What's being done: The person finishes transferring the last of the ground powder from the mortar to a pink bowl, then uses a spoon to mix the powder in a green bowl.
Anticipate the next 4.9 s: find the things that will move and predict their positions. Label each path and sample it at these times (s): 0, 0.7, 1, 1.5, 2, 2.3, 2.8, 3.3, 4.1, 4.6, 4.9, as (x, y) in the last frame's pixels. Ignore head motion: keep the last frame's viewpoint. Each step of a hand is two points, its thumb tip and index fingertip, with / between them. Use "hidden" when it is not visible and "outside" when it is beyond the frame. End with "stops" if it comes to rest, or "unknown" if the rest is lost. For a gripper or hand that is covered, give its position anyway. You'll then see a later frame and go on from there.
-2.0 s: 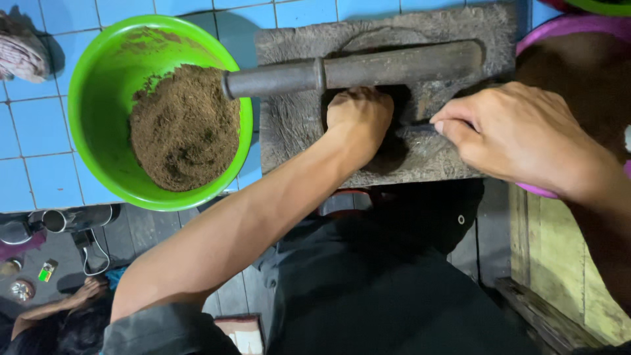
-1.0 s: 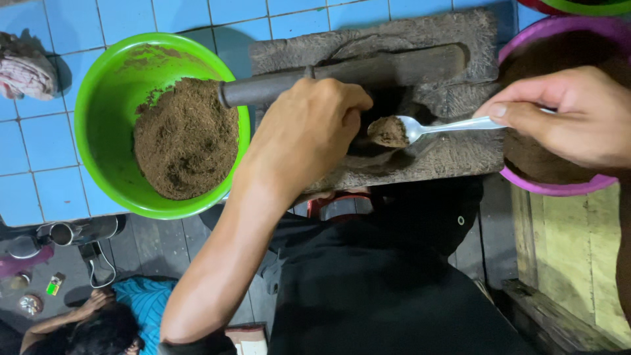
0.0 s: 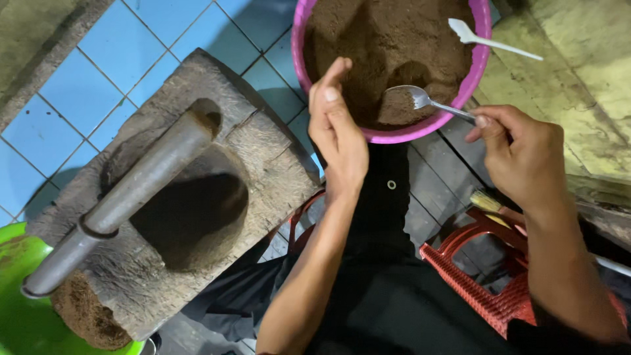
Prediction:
metal spoon: (444, 106) (436, 67) (461, 77) (222, 219) (201, 191) (198, 187) (209, 201) (220, 216) (266, 183) (428, 92) (430, 101)
left hand: (330, 93)/(343, 62) (329, 91)/(345, 59) (354, 100)/(379, 57) outside (3, 335)/(77, 282) (37, 323)/(101, 287) (215, 190)/(225, 178) (212, 196)/(225, 186) (132, 271)/(154, 275) (299, 147)/(289, 90) (377, 128)/(384, 71)
right hand: (479, 120)/(471, 114) (467, 73)/(459, 72) (506, 89)/(496, 87) (252, 214)/(238, 200) (224, 195)/(216, 182) (237, 185)/(222, 180) (231, 193)/(237, 191) (224, 203)/(248, 211) (277, 158)/(284, 167) (475, 75)/(461, 78) (473, 104)/(460, 98)

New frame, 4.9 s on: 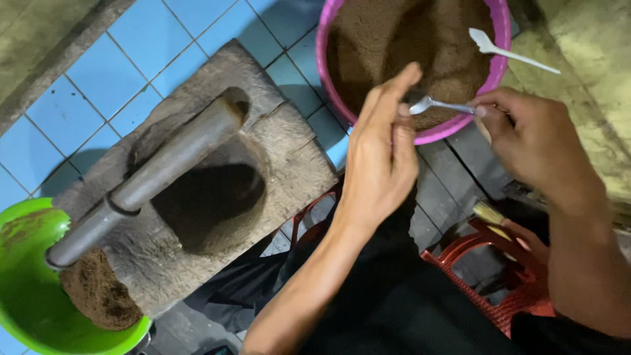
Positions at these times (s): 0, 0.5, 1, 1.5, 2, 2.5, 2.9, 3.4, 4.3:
metal spoon: (446, 106) (459, 81) (231, 195) (220, 177) (243, 188) (257, 191) (280, 165) (472, 81) (452, 61)
left hand: (397, 124)/(410, 70) (381, 148)/(384, 96) (140, 267)/(156, 239) (198, 232)/(214, 230) (227, 183)/(238, 171) (230, 219)/(203, 197) (125, 226)/(140, 245) (302, 146)/(325, 95) (380, 78)/(385, 58)
right hand: (488, 110)/(475, 104) (512, 89)/(501, 86) (249, 185)/(259, 186) (254, 175)/(248, 175) (252, 183)/(248, 177) (257, 174)/(267, 175) (300, 140)/(296, 146) (517, 88)/(501, 79) (480, 77)/(476, 67)

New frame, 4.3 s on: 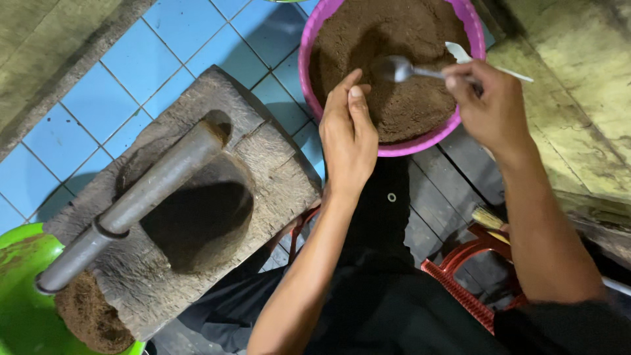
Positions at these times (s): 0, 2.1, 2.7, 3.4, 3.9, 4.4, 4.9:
metal spoon: (426, 72) (279, 168) (194, 199) (210, 213) (217, 198) (221, 233) (221, 202)
left hand: (353, 92)/(358, 72) (28, 309)/(73, 233) (43, 289)/(94, 260) (49, 291)/(95, 266) (65, 277)/(66, 241) stops
right hand: (454, 86)/(449, 77) (304, 177)/(294, 168) (230, 207)/(209, 191) (221, 205)/(231, 206) (246, 194)/(268, 216) (253, 238)/(234, 225) (264, 207)/(231, 192)

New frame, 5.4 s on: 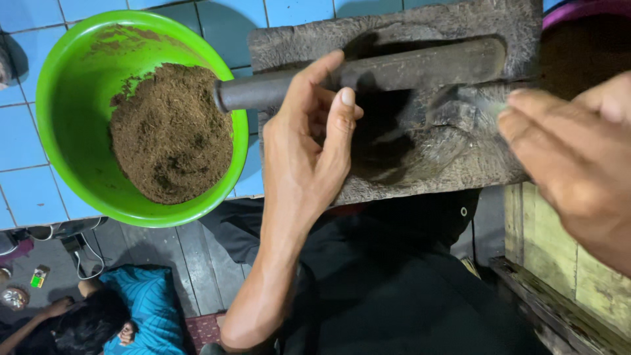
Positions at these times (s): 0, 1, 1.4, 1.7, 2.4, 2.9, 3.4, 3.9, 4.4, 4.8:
metal spoon: (483, 104) (424, 107) (408, 129) (420, 112) (424, 120) (427, 125) (443, 145) (449, 138) (618, 140) outside
left hand: (347, 95)/(339, 57) (372, 129)/(383, 114) (370, 135)/(379, 124) (379, 148)/(386, 147) (366, 113)/(373, 100) (366, 115)/(377, 106) (358, 132)/(371, 139) (338, 117)/(357, 121) outside outside
right hand: (523, 139)/(515, 113) (465, 134)/(442, 109) (439, 134)/(428, 137) (449, 124)/(449, 129) (454, 122)/(454, 129) (478, 136)/(444, 126) (475, 129)/(456, 141) (493, 121)/(477, 135) outside outside

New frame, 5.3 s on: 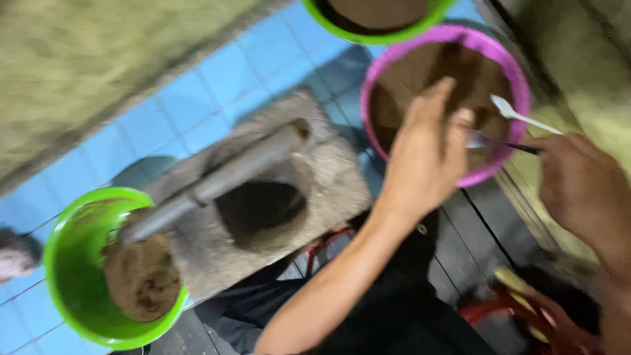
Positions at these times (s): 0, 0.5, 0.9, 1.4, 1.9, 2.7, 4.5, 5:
metal spoon: (508, 144) (394, 143) (298, 209) (287, 200) (284, 203) (279, 190) (403, 162) (525, 162)
left hand: (465, 116)/(448, 82) (233, 189)/(254, 164) (228, 222)/(233, 246) (227, 230)/(237, 246) (203, 230)/(205, 261) (223, 238)/(231, 237) (259, 178)/(257, 210) (450, 160)/(470, 137)
right hand: (553, 158)/(529, 143) (442, 148)/(424, 142) (320, 200)/(326, 204) (308, 197)/(306, 196) (309, 200)/(318, 209) (299, 193)/(313, 198) (444, 145)/(426, 152) (564, 176)/(553, 162)

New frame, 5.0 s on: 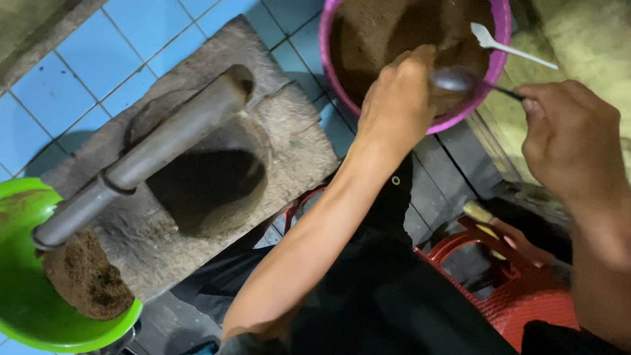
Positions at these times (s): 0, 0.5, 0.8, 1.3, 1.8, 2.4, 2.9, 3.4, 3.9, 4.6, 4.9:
metal spoon: (495, 88) (409, 87) (239, 179) (234, 171) (219, 164) (221, 172) (233, 159) (244, 162) (218, 148) (252, 179) (244, 197)
left hand: (413, 96)/(435, 64) (287, 158)/(313, 125) (137, 234)/(160, 226) (103, 256)/(127, 238) (135, 246)/(153, 236) (134, 249)/(149, 231) (134, 251)/(149, 232) (120, 258)/(142, 239) (146, 247)/(163, 227) (126, 239)/(146, 215) (124, 236)/(136, 209)
right hand: (537, 100)/(525, 85) (433, 100)/(418, 94) (264, 171)/(275, 179) (249, 165)/(271, 176) (235, 164)/(251, 168) (276, 162)/(222, 161) (277, 166)/(247, 145) (306, 164)/(261, 155) (266, 162)/(223, 141) (275, 180)/(288, 189) (265, 192)/(278, 207)

